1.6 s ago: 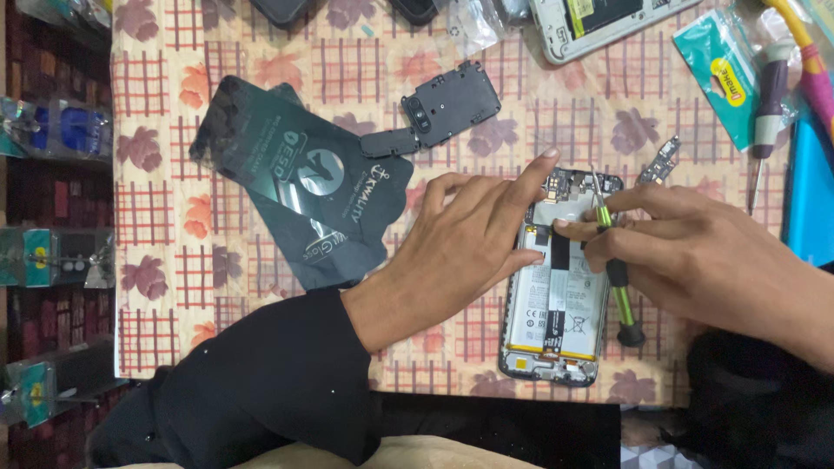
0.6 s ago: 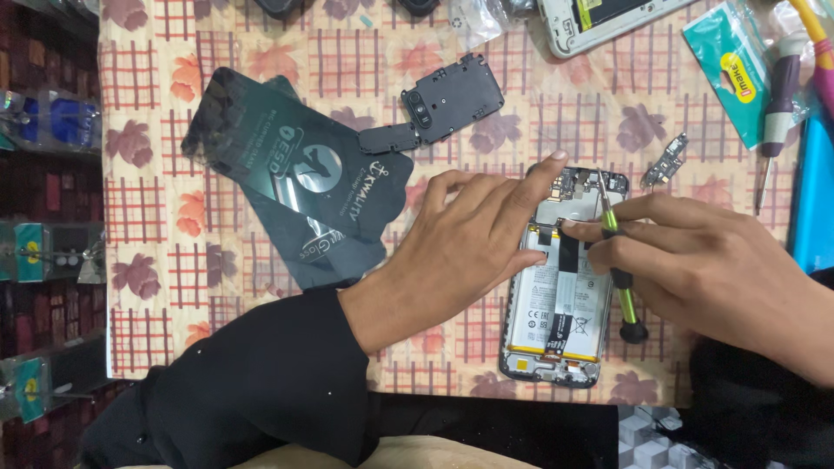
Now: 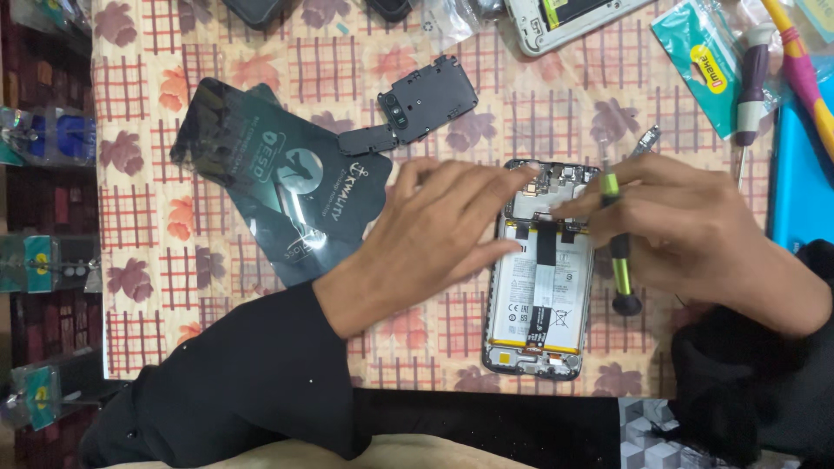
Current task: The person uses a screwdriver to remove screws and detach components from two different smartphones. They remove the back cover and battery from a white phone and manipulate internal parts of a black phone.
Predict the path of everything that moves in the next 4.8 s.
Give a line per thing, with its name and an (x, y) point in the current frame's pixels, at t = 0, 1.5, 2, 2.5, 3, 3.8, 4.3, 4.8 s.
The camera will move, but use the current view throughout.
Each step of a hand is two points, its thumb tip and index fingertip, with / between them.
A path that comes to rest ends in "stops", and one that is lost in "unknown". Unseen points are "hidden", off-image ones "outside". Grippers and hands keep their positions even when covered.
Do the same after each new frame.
green and black screwdriver: (618, 238) (597, 211) (589, 215) (615, 296) (705, 211) (675, 165) (632, 244) (606, 269)
black plastic motherboard cover: (429, 99) (510, 119) (514, 131) (444, 112) (447, 113) (458, 116) stops
small circuit board with thin cable: (644, 143) (644, 143) (644, 143) (644, 143) (644, 143) hidden hidden (545, 209)
left hand: (521, 253)/(528, 166) (494, 174)/(463, 86) (504, 186)/(474, 91) (439, 149)/(414, 58) (436, 152)/(414, 61) (470, 174)/(460, 97) (561, 309)/(579, 235) (543, 239)/(567, 167)
right hand: (629, 218)/(605, 231) (615, 202)/(590, 206) (598, 201)/(577, 206) (648, 296)/(600, 289) (727, 207)/(676, 210) (685, 187)/(659, 161) (592, 280)/(618, 266) (565, 305)/(600, 259)

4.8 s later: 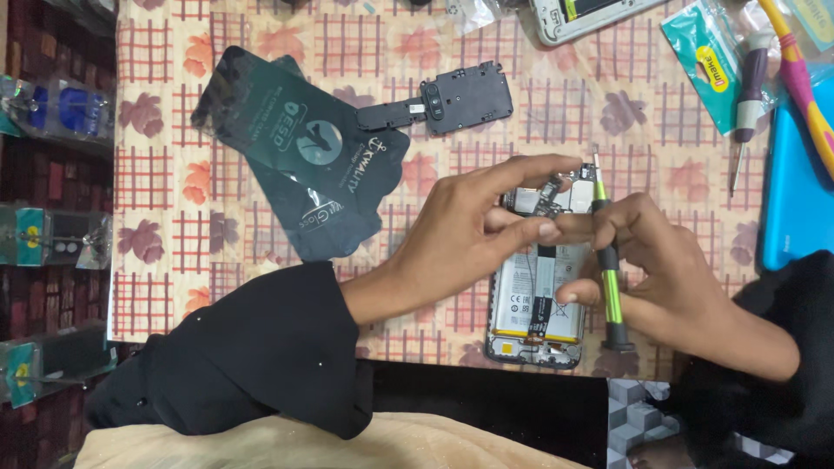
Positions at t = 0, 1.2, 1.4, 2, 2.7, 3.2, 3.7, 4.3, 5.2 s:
green and black screwdriver: (607, 258) (653, 257) (653, 244) (685, 273) (634, 389) (614, 387) (622, 393) (627, 390) (613, 381)
small circuit board with thin cable: (553, 195) (574, 276) (575, 275) (569, 310) (563, 349) (559, 347) (560, 345) (549, 362) (561, 349)
left hand: (549, 224)/(576, 154) (562, 289)/(576, 285) (568, 294)/(587, 282) (564, 292)/(574, 268) (555, 318)/(586, 256) (535, 358)/(602, 275) (541, 368)/(603, 292) (556, 355)/(542, 346) (562, 346)/(550, 331)
right hand: (567, 292)/(602, 248) (609, 279)/(646, 239) (608, 270)/(645, 235) (638, 295)/(666, 276) (596, 386)/(608, 385) (608, 383)/(599, 383) (599, 401)/(605, 389) (598, 396)/(608, 390) (555, 362)/(602, 355)

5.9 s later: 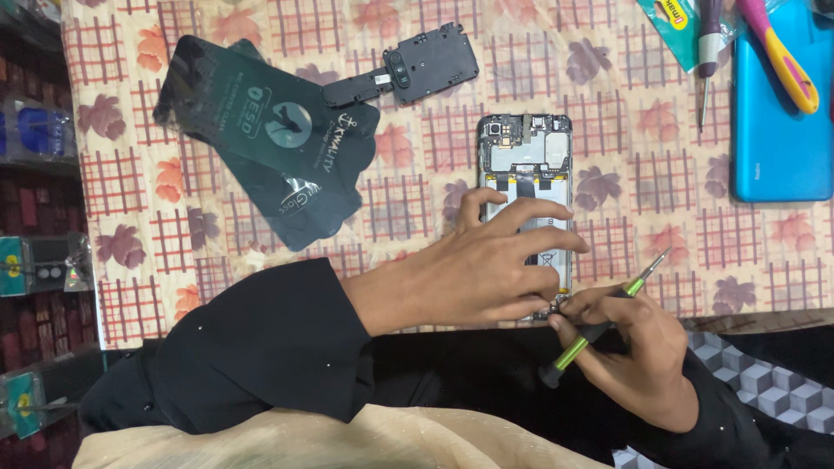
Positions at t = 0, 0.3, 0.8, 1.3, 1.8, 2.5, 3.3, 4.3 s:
left hand: (541, 313)/(529, 303) (538, 317)/(529, 309) (532, 311)/(529, 297) (518, 315)/(532, 309) (537, 328)/(542, 307) (530, 322)/(553, 305) (522, 303)/(545, 297) (540, 317)/(539, 312)
right hand: (555, 318)/(597, 309) (556, 318)/(598, 310) (553, 319)/(595, 313) (553, 321)/(595, 315) (556, 321)/(593, 318) (553, 322)/(595, 316) (568, 333)/(600, 316) (569, 318)/(598, 317)

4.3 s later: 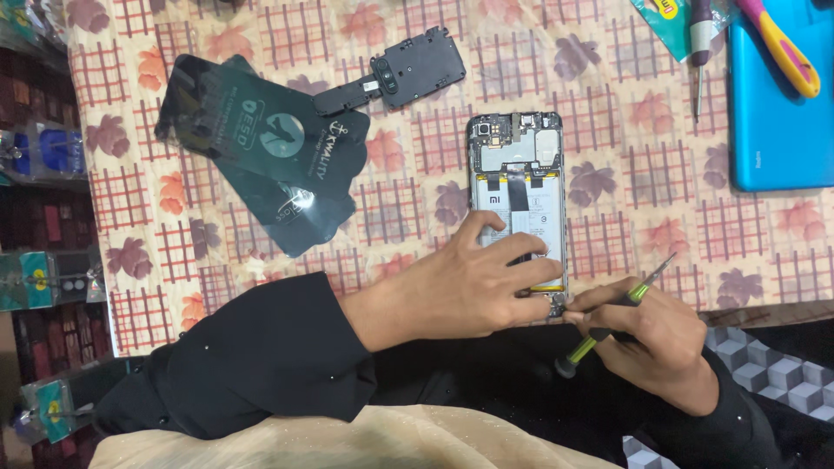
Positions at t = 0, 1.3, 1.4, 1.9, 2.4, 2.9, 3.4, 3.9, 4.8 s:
green and black screwdriver: (610, 322) (609, 316) (607, 314) (606, 314) (589, 323) (589, 317) (587, 316) (616, 334) (731, 257)
left hand: (536, 314)/(534, 308) (541, 311)/(538, 297) (542, 304)/(540, 287) (535, 304)/(529, 291) (536, 301)/(526, 298) (535, 303)/(525, 296) (532, 312)/(523, 307) (538, 309)/(533, 286) (533, 305)/(526, 291)
right hand: (567, 313)/(594, 311) (572, 320)/(592, 309) (572, 316)/(593, 307) (574, 312)/(594, 305) (538, 324)/(578, 304) (538, 316)/(580, 295) (537, 319)/(579, 299) (562, 341)/(601, 308) (661, 252)/(707, 245)

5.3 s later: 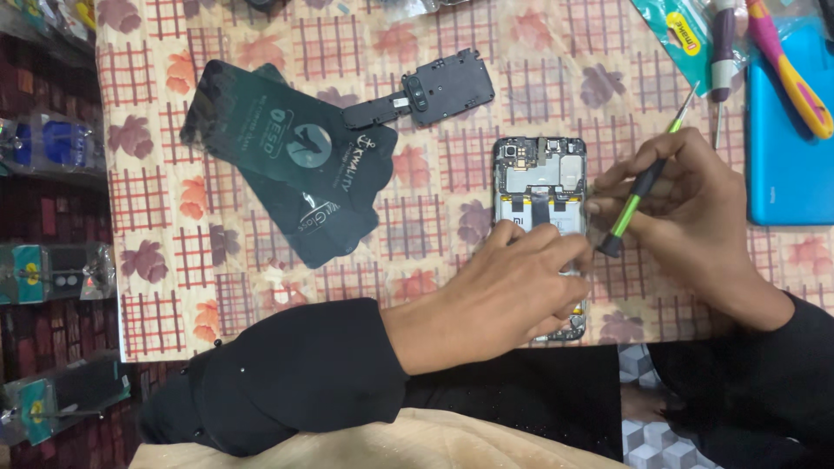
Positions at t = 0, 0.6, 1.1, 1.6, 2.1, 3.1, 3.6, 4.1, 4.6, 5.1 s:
green and black screwdriver: (646, 180) (640, 189) (632, 196) (614, 208) (613, 210) (632, 192) (621, 219) (630, 194) (635, 200) (641, 192)
small circuit board with thin cable: (562, 334) (560, 326) (558, 328) (560, 328) (560, 331) (559, 330) (559, 328) (551, 335) (540, 336) (540, 336)
left hand: (559, 327)/(575, 301) (558, 318)/(576, 299) (558, 323)/(579, 300) (558, 321)/(577, 305) (559, 322)/(575, 306) (559, 318)/(576, 310) (555, 319)/(577, 308) (561, 328)/(581, 292) (521, 237)/(540, 212) (522, 235)/(540, 212)
right hand: (601, 203)/(637, 168) (599, 199)/(631, 176) (594, 201)/(619, 187) (615, 221)/(597, 201) (617, 216)/(600, 198) (614, 203)/(618, 191) (622, 227)/(602, 217) (612, 202)/(614, 187) (595, 223)/(615, 188) (601, 210)/(621, 181)

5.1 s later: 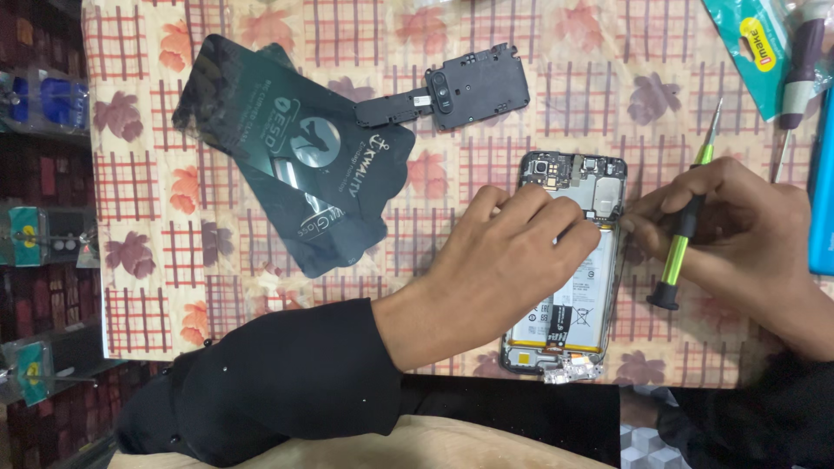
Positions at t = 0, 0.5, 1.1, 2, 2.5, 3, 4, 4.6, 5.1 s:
left hand: (555, 255)/(579, 233) (572, 230)/(601, 208) (584, 232)/(585, 222) (568, 214)/(599, 211) (582, 215)/(596, 215) (596, 218)/(577, 214) (582, 210)/(600, 195) (587, 213)/(596, 206) (590, 215)/(599, 208)
right hand: (640, 229)/(667, 201) (638, 232)/(672, 203) (638, 227)/(668, 200) (632, 233)/(664, 205) (633, 231)/(662, 202) (643, 234)/(666, 201) (633, 248)/(658, 216) (630, 233)/(657, 207) (629, 234)/(652, 212)

